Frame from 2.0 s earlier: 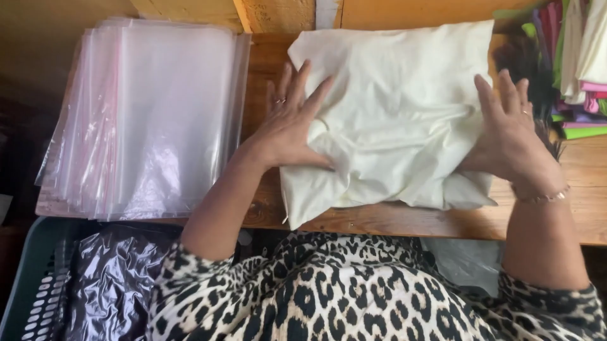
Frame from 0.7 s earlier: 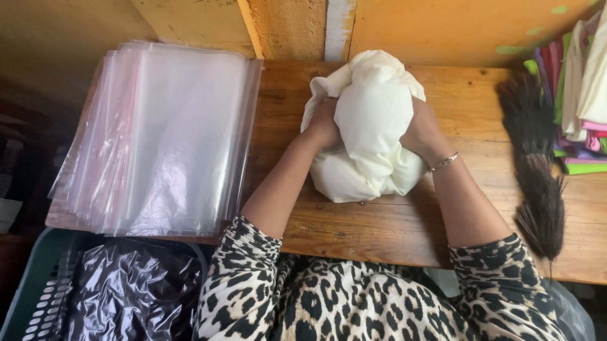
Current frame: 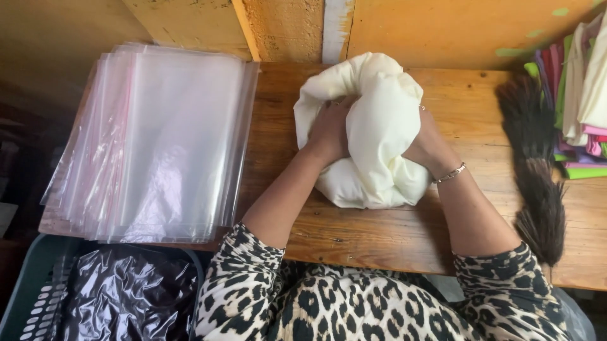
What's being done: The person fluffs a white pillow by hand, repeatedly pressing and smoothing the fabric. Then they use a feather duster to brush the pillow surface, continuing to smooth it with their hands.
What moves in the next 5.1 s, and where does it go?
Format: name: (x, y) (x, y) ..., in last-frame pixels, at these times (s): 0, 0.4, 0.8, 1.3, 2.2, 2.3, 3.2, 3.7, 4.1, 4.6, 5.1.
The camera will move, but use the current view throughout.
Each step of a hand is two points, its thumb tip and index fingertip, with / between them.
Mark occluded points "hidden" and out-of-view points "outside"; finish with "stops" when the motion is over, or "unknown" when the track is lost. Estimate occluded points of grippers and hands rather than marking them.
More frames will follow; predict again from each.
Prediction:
white pillow: (368, 131) (383, 120) (372, 123) (395, 141) (379, 143) (383, 143) (368, 148) (367, 148) (380, 141) (389, 125) (389, 129)
left hand: (370, 140)/(370, 106) (330, 119)/(333, 92) (367, 142)/(364, 113) (388, 159)/(375, 109) (355, 118)/(351, 108) (361, 119)/(357, 107) (360, 139)/(357, 92) (361, 134)/(353, 110) (352, 108)/(344, 89) (340, 114)/(332, 123) (379, 127)/(362, 90)
right hand: (431, 132)/(424, 91) (444, 126)/(435, 96) (384, 151)/(387, 109) (470, 80)/(506, 49) (388, 99)/(398, 95) (408, 87)/(429, 89) (374, 122)/(381, 116) (381, 121)/(394, 124) (398, 107)/(436, 72) (398, 137)/(410, 85) (409, 157)/(397, 125)

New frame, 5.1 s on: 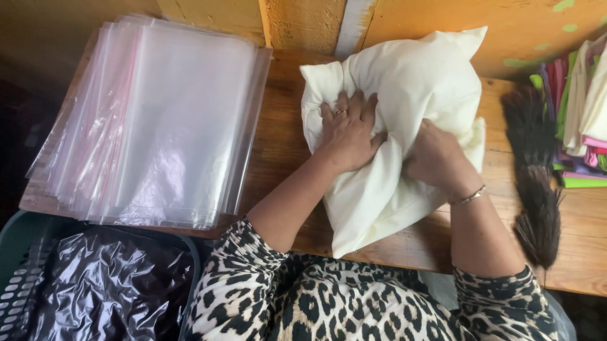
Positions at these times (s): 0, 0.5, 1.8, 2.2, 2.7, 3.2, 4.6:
white pillow: (396, 134) (401, 113) (395, 131) (399, 120) stops
left hand: (387, 132)/(373, 95) (385, 102)/(350, 90) (383, 132)/(375, 130) (368, 112)/(354, 94) (369, 111)/(342, 80) (374, 102)/(346, 74) (371, 120)/(355, 110)
right hand: (413, 164)/(404, 131) (459, 114)/(491, 96) (407, 128)/(416, 119) (438, 105)/(452, 119) (425, 109)/(445, 110) (424, 103)/(462, 83) (419, 110)/(444, 92)

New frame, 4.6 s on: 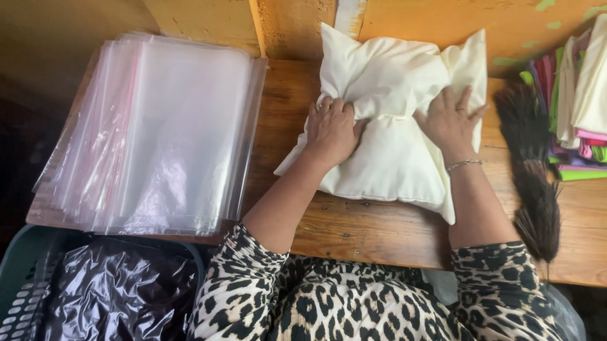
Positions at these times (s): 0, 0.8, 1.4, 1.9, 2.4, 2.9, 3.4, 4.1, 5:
white pillow: (391, 120) (385, 110) (390, 100) (391, 106) (391, 107) (398, 108) stops
left hand: (365, 121)/(350, 112) (363, 112)/(361, 110) (372, 121)/(358, 119) (365, 123)/(358, 122) (373, 128)/(362, 124) (382, 132)/(373, 121) (384, 131)/(374, 120) (385, 128)/(374, 119) (381, 129)/(370, 122)
right hand: (414, 110)/(438, 91) (392, 147)/(396, 137) (348, 150)/(356, 150) (359, 149)/(366, 153) (377, 133)/(381, 140) (406, 110)/(408, 121) (420, 102)/(426, 111) (413, 110)/(419, 115) (403, 122)/(403, 129)

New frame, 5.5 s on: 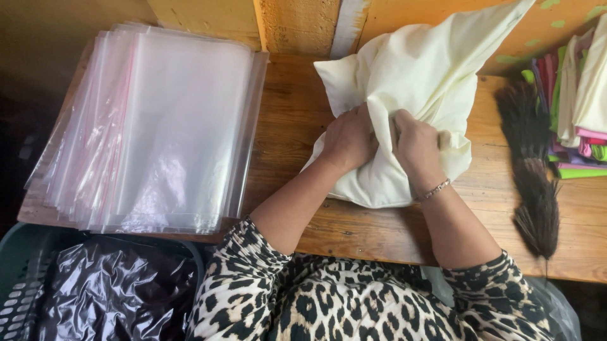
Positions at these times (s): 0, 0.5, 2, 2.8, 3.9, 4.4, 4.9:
left hand: (380, 128)/(372, 121) (383, 128)/(374, 121) (380, 123)/(367, 98) (377, 127)/(365, 113) (377, 130)/(363, 116) (377, 130)/(363, 116) (382, 129)/(365, 104)
right hand: (395, 121)/(400, 134) (390, 118)/(395, 132) (397, 111)/(411, 86) (391, 118)/(410, 104) (387, 126)/(407, 114) (387, 120)/(401, 111) (383, 134)/(390, 122)

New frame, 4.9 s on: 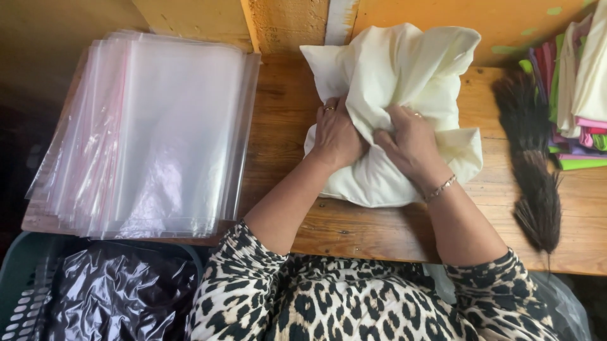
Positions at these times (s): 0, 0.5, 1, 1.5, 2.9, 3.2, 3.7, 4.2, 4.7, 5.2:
white pillow: (389, 116) (401, 126) (403, 133) (397, 138) (402, 140) (401, 140) (399, 139) (405, 143) stops
left hand: (376, 128)/(359, 103) (384, 125)/(353, 83) (386, 133)/(366, 133) (378, 140)/(360, 108) (385, 142)/(368, 110) (388, 138)/(367, 108) (383, 144)/(369, 117) (387, 144)/(364, 96) (384, 143)/(368, 115) (388, 143)/(366, 129)
right hand: (378, 133)/(385, 120) (425, 93)/(441, 73) (405, 108)/(431, 84) (379, 136)/(399, 134) (386, 127)/(405, 119) (385, 133)/(404, 130) (374, 138)/(394, 133) (383, 126)/(404, 118) (387, 121)/(412, 111) (384, 124)/(410, 113)

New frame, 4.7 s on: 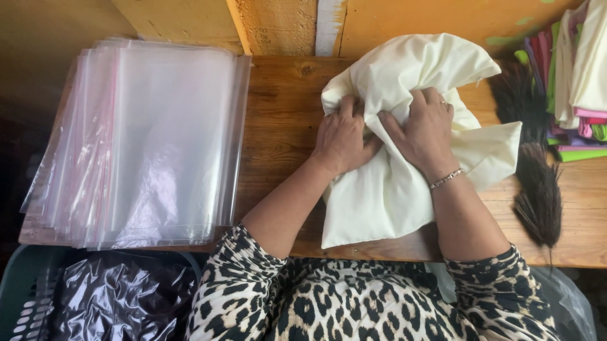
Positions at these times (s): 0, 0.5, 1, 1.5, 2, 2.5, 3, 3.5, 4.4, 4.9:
left hand: (380, 139)/(363, 111) (383, 139)/(361, 125) (382, 134)/(363, 111) (382, 139)/(365, 121) (382, 138)/(364, 113) (382, 141)/(367, 127) (381, 143)/(367, 127) (383, 140)/(367, 124) (384, 139)/(368, 114) (392, 138)/(366, 115)
right hand: (382, 116)/(407, 106) (379, 119)/(405, 107) (372, 129)/(393, 116) (369, 143)/(386, 134) (378, 128)/(394, 117) (396, 112)/(428, 91) (396, 113)/(429, 94) (368, 128)/(394, 121) (397, 104)/(431, 97) (376, 133)/(399, 129)

